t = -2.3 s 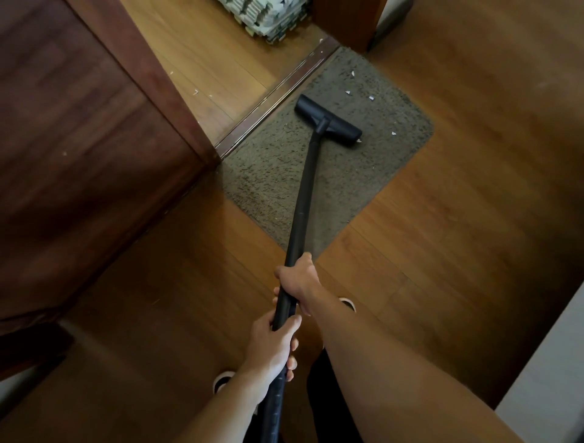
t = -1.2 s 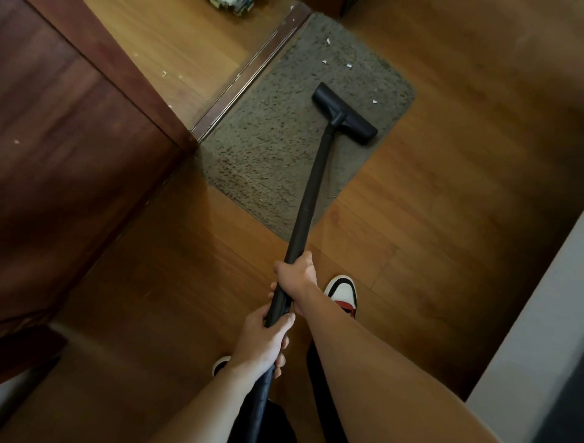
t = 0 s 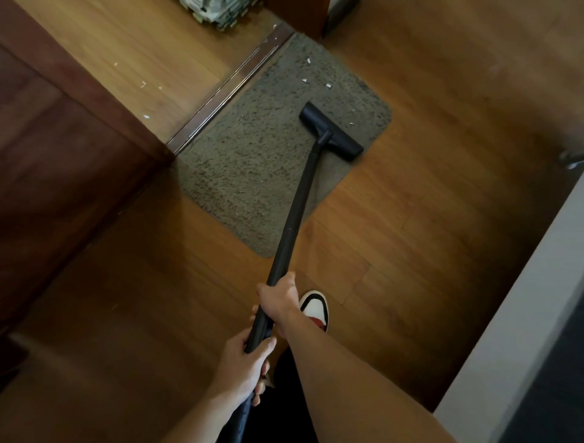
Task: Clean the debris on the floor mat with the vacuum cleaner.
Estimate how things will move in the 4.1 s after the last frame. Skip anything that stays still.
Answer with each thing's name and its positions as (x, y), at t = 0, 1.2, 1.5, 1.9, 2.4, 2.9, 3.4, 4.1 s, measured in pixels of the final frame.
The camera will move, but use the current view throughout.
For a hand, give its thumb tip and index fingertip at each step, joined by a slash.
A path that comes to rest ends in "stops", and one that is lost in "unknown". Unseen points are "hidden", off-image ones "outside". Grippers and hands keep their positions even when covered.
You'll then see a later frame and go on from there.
black vacuum wand with floor head and hose: (297, 212) (335, 174) (348, 160) (342, 164) (281, 208) (268, 191) (289, 139) (299, 133)
left hand: (275, 338)/(272, 347) (320, 283)/(318, 290) (336, 263)/(335, 269) (329, 268)/(327, 271) (265, 331)/(259, 319) (269, 306)/(268, 315) (300, 238)/(300, 245) (311, 225)/(309, 235)
right hand: (261, 288)/(273, 279) (302, 240)/(312, 234) (319, 224)/(327, 221) (313, 228)/(321, 225) (252, 287)/(262, 280) (249, 262)/(260, 253) (275, 203)/(284, 197) (285, 195)/(293, 188)

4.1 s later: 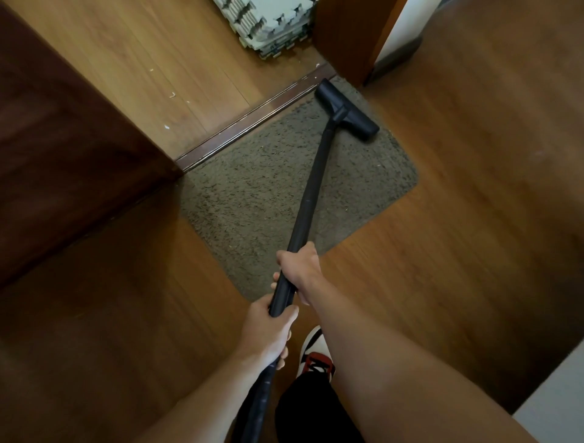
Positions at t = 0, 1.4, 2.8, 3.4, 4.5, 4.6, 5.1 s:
black vacuum wand with floor head and hose: (310, 196) (322, 219) (260, 313) (276, 313) (317, 251) (291, 263) (197, 338)
left hand: (296, 307)/(291, 317) (292, 338)/(290, 343) outside outside (285, 371)/(284, 371) (260, 388)/(261, 385) outside
right hand: (280, 257)/(291, 250) (282, 283)/(293, 276) (196, 385)/(216, 375) (215, 390)/(232, 379) (279, 311)/(293, 305) (256, 325)/(269, 317) (152, 408)/(167, 402)

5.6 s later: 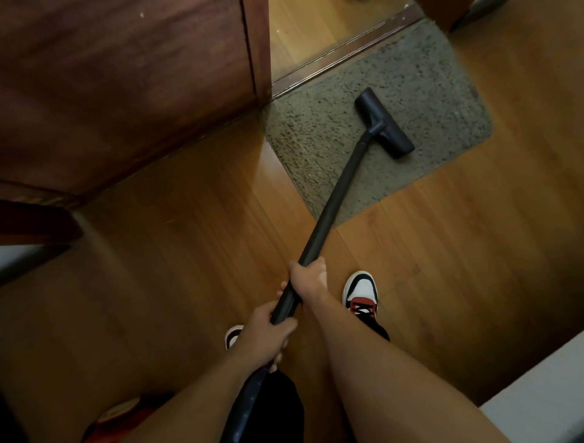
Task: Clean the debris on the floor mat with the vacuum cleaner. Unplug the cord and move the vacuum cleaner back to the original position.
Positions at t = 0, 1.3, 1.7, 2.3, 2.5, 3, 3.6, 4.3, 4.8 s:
black vacuum wand with floor head and hose: (331, 207) (356, 232) (283, 315) (145, 439) (157, 407) outside outside outside outside
left hand: (295, 319)/(297, 316) (321, 335)/(319, 313) (242, 432)/(239, 394) outside outside outside outside outside outside
right hand: (292, 265)/(303, 262) (316, 272)/(324, 270) (255, 323)/(301, 281) outside/(175, 439) outside outside outside outside outside

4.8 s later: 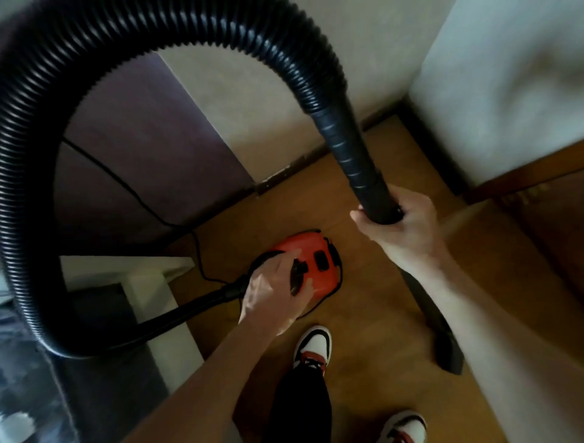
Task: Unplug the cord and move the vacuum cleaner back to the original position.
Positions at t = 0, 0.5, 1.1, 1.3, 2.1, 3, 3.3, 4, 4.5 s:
black vacuum wand with floor head and hose: (399, 251) (342, 211) (248, 178) (237, 151) (218, 102) (257, 125) (265, 156) (288, 207) (286, 217)
black power plug with cord: hidden outside outside outside outside outside (147, 205) hidden hidden
left hand: (310, 277)/(299, 252) (235, 262)/(218, 238) (61, 173)/(66, 160) outside outside outside (148, 209)/(150, 210) (267, 264)/(270, 261) (293, 284)/(285, 265)
right hand: (352, 217)/(364, 217) (285, 180)/(292, 171) (184, 153)/(199, 150) (173, 121)/(196, 133) (164, 88)/(186, 94) (208, 100)/(224, 110) (207, 135)/(209, 133) (223, 179)/(244, 181) (228, 197)/(245, 199)

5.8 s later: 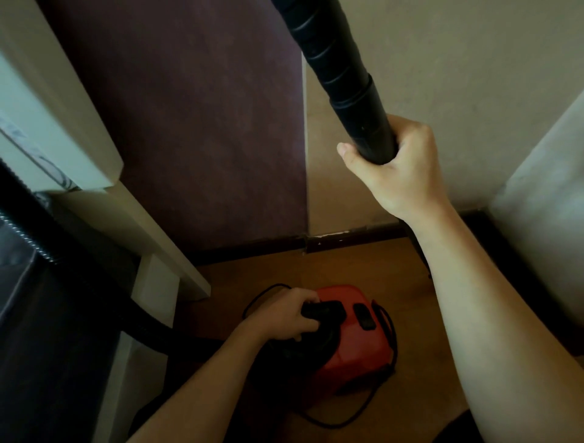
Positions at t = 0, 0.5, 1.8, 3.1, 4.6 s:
black vacuum wand with floor head and hose: (388, 178) (465, 66) hidden hidden hidden
red canister vacuum cleaner: (328, 341) (345, 265) hidden hidden hidden
left hand: (315, 324)/(318, 320) (323, 265)/(320, 258) unknown
right hand: (342, 146)/(362, 157) outside unknown

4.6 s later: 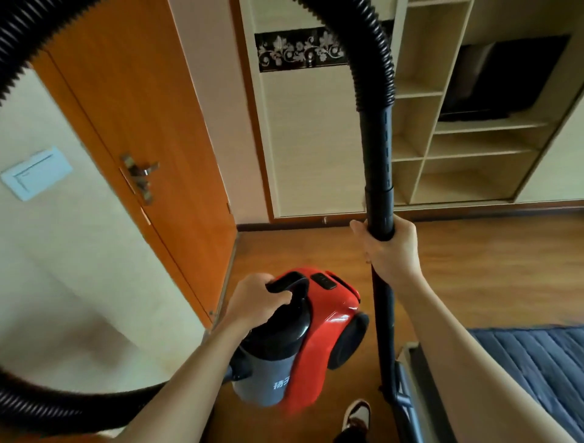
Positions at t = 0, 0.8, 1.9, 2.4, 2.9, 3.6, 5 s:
black vacuum wand with floor head and hose: (383, 288) (405, 157) (472, 121) (548, 113) outside outside outside
red canister vacuum cleaner: (296, 336) (352, 183) (425, 131) (495, 125) (553, 118) outside outside
left hand: (289, 299)/(279, 304) (350, 164)/(343, 168) (432, 123)/(429, 121) (505, 117)/(503, 116) (565, 110)/(564, 108) outside outside
right hand: (355, 225)/(365, 236) (393, 132)/(399, 140) (479, 101)/(480, 108) (560, 93)/(559, 100) outside outside outside

